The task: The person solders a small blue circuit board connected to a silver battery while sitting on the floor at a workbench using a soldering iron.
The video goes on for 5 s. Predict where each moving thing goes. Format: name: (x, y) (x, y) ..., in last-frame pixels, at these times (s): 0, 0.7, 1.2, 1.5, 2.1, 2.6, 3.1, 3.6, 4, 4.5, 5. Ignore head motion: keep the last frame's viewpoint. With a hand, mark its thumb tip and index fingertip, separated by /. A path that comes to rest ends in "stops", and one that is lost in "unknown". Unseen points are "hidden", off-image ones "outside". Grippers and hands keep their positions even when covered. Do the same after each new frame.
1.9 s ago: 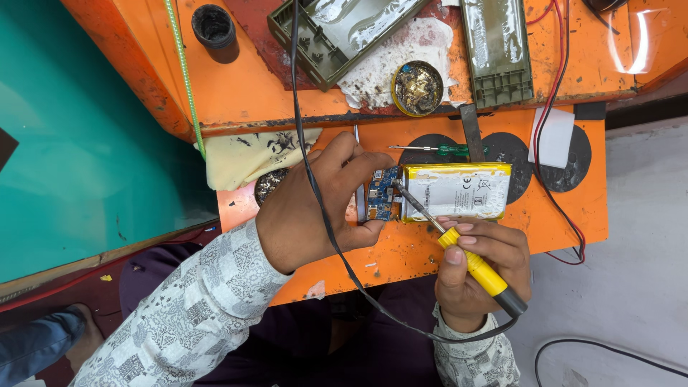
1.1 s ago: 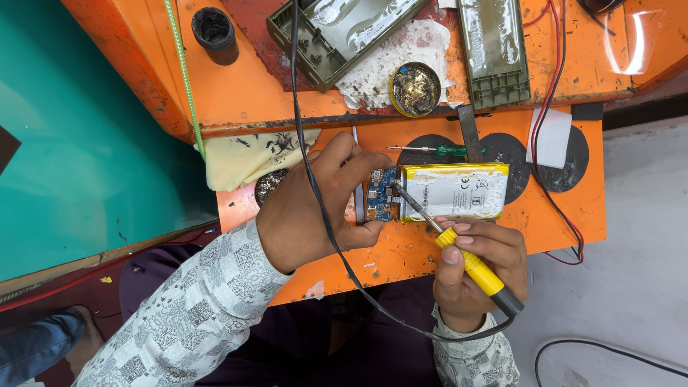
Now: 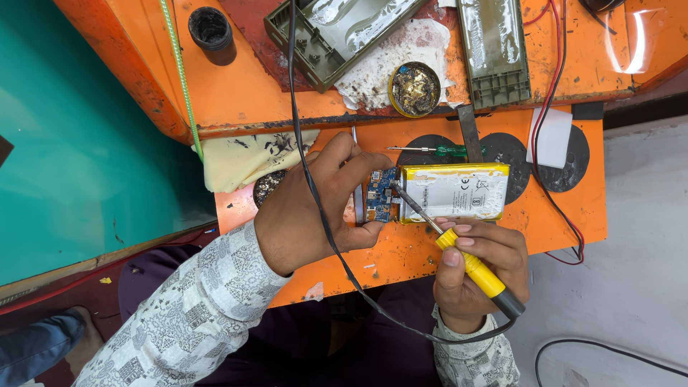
yellow-handled soldering iron: (459, 252) (466, 179) (465, 170) (463, 170) (470, 188) (459, 259) (456, 250) stops
right hand: (454, 247)/(467, 240) (460, 187)/(489, 178) (456, 178)/(482, 174) (455, 179)/(481, 174) (465, 204)/(496, 197) (453, 257)/(482, 253) (450, 250)/(479, 245) stops

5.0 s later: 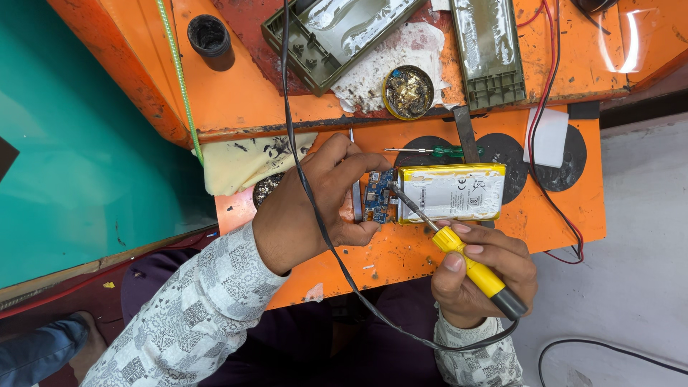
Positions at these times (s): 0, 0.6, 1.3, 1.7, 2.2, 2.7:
right hand: (454, 250)/(480, 245) (465, 261)/(497, 254) (460, 262)/(485, 251) (456, 256)/(481, 245) (460, 262)/(485, 251) (461, 269)/(488, 258)

